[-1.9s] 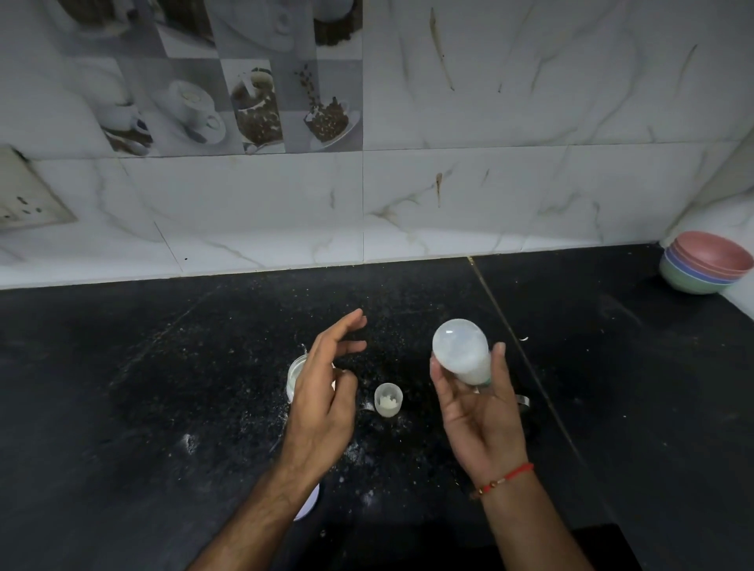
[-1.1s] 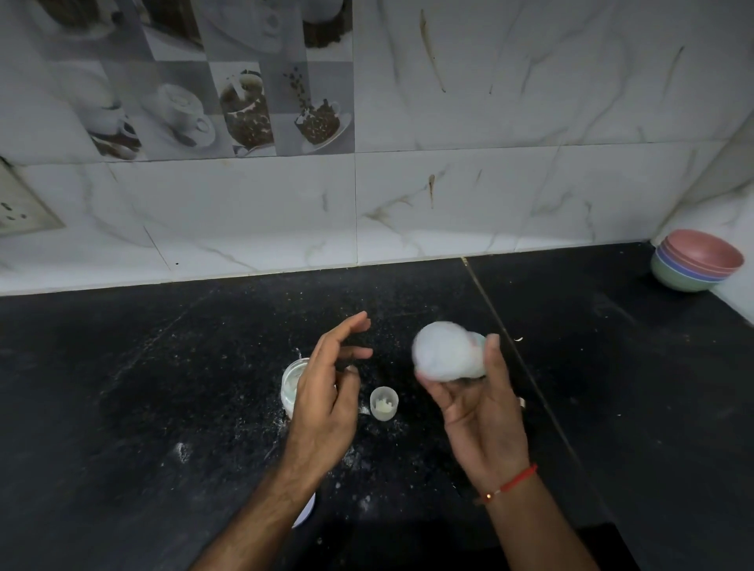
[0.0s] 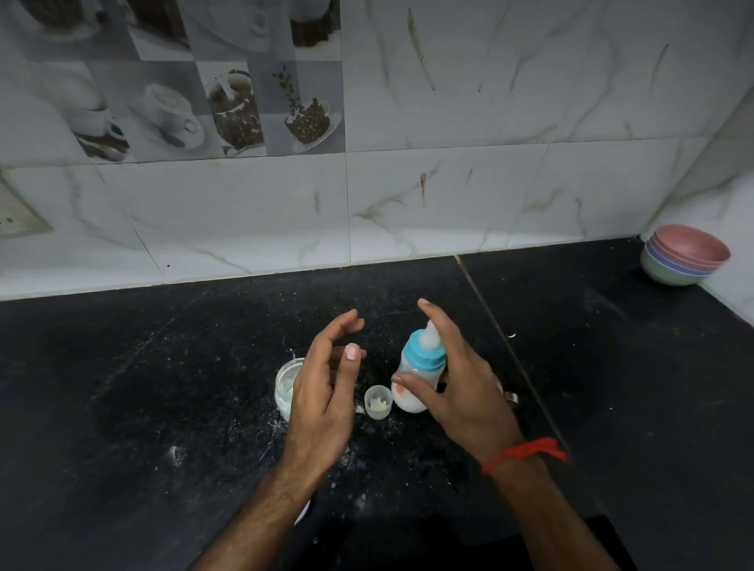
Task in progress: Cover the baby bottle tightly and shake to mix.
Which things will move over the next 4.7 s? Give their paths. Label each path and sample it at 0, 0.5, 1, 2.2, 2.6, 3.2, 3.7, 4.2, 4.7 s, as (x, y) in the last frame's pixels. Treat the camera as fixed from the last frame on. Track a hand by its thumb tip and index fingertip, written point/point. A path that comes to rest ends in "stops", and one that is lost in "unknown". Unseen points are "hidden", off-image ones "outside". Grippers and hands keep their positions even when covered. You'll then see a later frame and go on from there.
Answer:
baby bottle with blue collar: (419, 367) (473, 326) (475, 321) (432, 357) (492, 320) (461, 322) (440, 347) (443, 344) (460, 331)
right hand: (392, 379)/(418, 304) (497, 321)/(450, 315) (501, 321)/(444, 316) (412, 364)/(441, 302) (516, 314)/(474, 305) (492, 314)/(457, 309) (430, 347)/(477, 290) (441, 343)/(488, 296) (456, 338)/(530, 289)

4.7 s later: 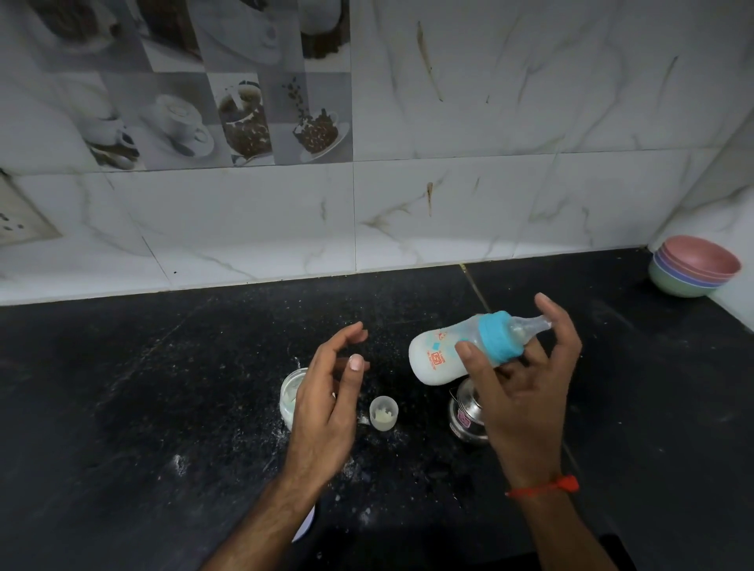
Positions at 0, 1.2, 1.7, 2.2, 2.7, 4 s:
baby bottle with blue collar: (470, 346) (463, 336) (443, 349) (428, 357) (443, 344) (449, 362)
left hand: (355, 358)/(357, 324) (358, 363)/(362, 327) (363, 356)/(366, 323) (386, 355)/(392, 335) (386, 349)/(395, 325) (381, 349)/(379, 314)
right hand: (465, 353)/(542, 305) (446, 347)/(509, 284) (429, 352)/(468, 290) (420, 362)/(460, 298) (416, 370)/(485, 286) (421, 369)/(471, 302)

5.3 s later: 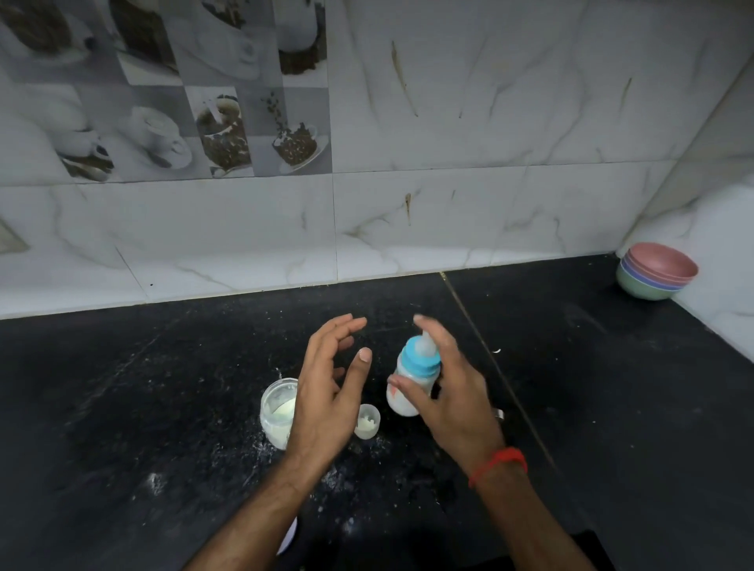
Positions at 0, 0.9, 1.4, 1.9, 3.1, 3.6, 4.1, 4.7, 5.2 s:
baby bottle with blue collar: (413, 374) (424, 371) (452, 348) (437, 361) (431, 368) (454, 349) (422, 380) (438, 350) (417, 370)
left hand: (364, 354)/(362, 321) (362, 354)/(362, 322) (347, 340)/(363, 318) (353, 343)/(366, 320) (360, 346)/(367, 322) (358, 343)/(364, 317) (363, 342)/(368, 316) (359, 341)/(365, 316) (381, 351)/(398, 343)
right hand: (392, 376)/(419, 318) (402, 372)/(433, 313) (478, 338)/(453, 336) (450, 341)/(484, 311) (411, 370)/(446, 304) (429, 361)/(479, 315) (402, 383)/(429, 325) (417, 359)/(459, 307) (410, 366)/(457, 314)

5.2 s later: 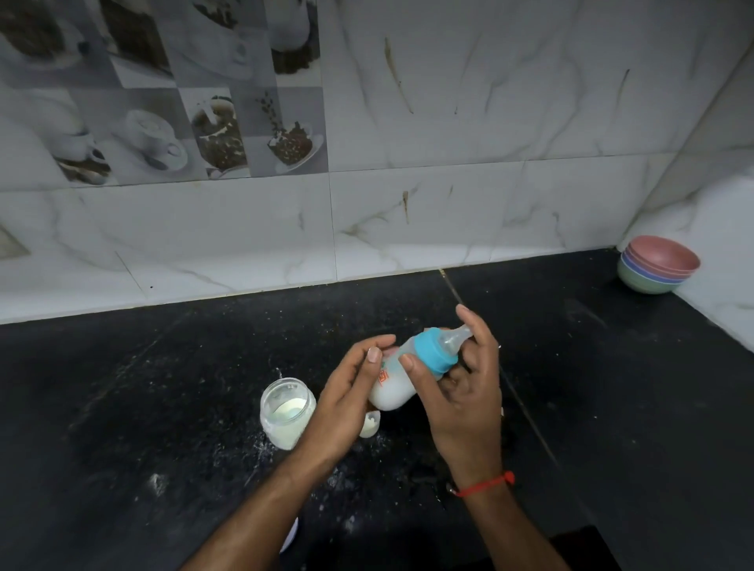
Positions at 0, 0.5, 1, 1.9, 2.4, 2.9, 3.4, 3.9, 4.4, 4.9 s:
baby bottle with blue collar: (413, 367) (407, 377) (441, 363) (427, 378) (428, 375) (429, 373) (442, 363) (476, 350) (491, 321) (476, 319)
left hand: (377, 350)/(395, 341) (345, 337)/(382, 337) (338, 332)/(362, 315) (336, 328)/(355, 313) (335, 331)/(353, 316) (333, 332)/(352, 318) (334, 335)/(353, 320) (338, 335)/(356, 320) (338, 333)/(359, 319) (339, 333)/(363, 320)
right hand: (406, 363)/(453, 311) (387, 391)/(444, 299) (410, 376)/(482, 322) (402, 380)/(437, 316) (415, 372)/(464, 314) (425, 356)/(471, 307) (442, 346)/(496, 310) (491, 337)/(527, 336) (519, 317)/(492, 314) (497, 304)/(505, 305)

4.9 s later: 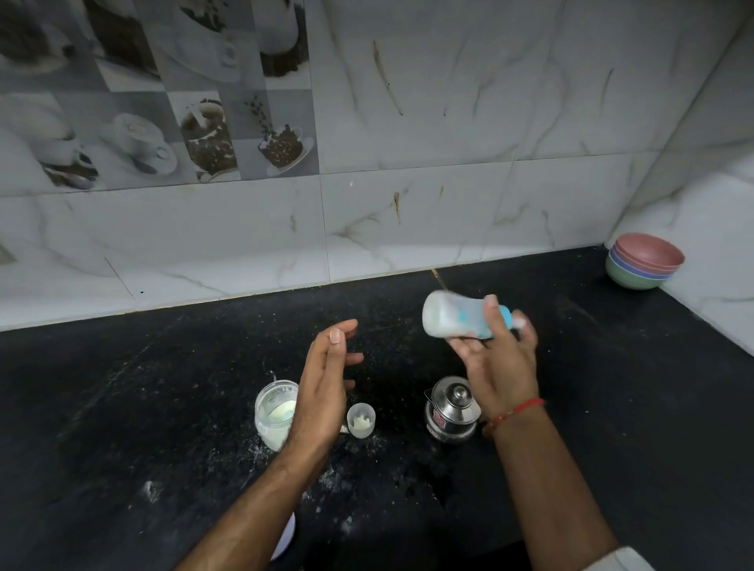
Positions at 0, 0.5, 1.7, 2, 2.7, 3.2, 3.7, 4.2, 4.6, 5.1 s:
baby bottle with blue collar: (468, 317) (465, 311) (454, 303) (440, 318) (449, 301) (417, 353) (421, 353) (428, 340) (433, 336) (412, 366)
right hand: (488, 302)/(496, 302) (454, 302)/(509, 261) (467, 295)/(440, 297) (446, 300)/(482, 283) (467, 282)/(487, 274) (399, 349)/(436, 294) (401, 359)/(447, 301) (407, 353)/(457, 310) (412, 348)/(463, 303) (400, 365)/(431, 316)

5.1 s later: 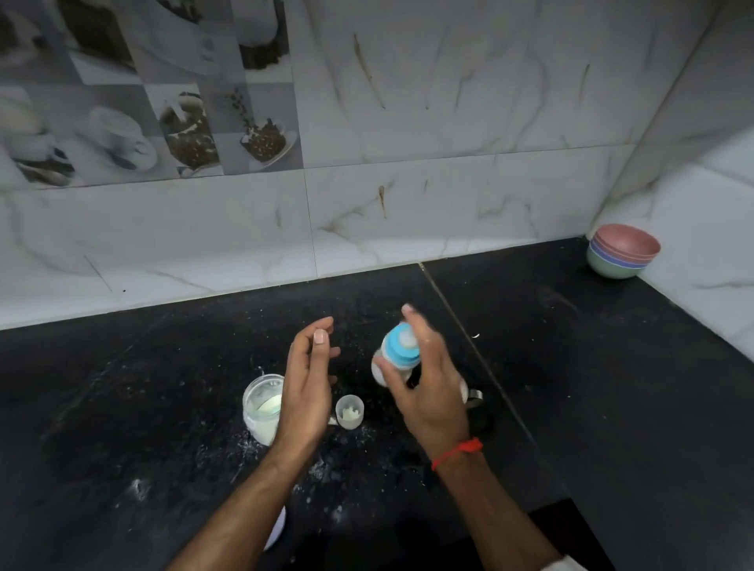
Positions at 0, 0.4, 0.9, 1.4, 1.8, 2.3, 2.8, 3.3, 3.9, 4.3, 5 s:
baby bottle with blue collar: (397, 354) (390, 353) (386, 394) (399, 366) (384, 353) (401, 360) (437, 304) (425, 307) (416, 297) (413, 290) (405, 285)
left hand: (318, 334)/(331, 317) (317, 337)/(333, 320) (321, 336)/(339, 319) (345, 343)/(359, 322) (396, 380)/(392, 331) (406, 359)/(394, 323) (334, 321)/(355, 308) (349, 328)/(365, 312) (406, 338)/(389, 299) (427, 349)/(378, 278) (427, 337)/(365, 266)
right hand: (385, 355)/(414, 305) (376, 357)/(404, 299) (368, 396)/(384, 343) (389, 360)/(422, 310) (381, 342)/(387, 306) (408, 307)/(397, 319) (470, 288)/(431, 283) (436, 280)/(456, 266) (431, 263)/(439, 235) (427, 260)/(429, 223) (423, 261)/(439, 214)

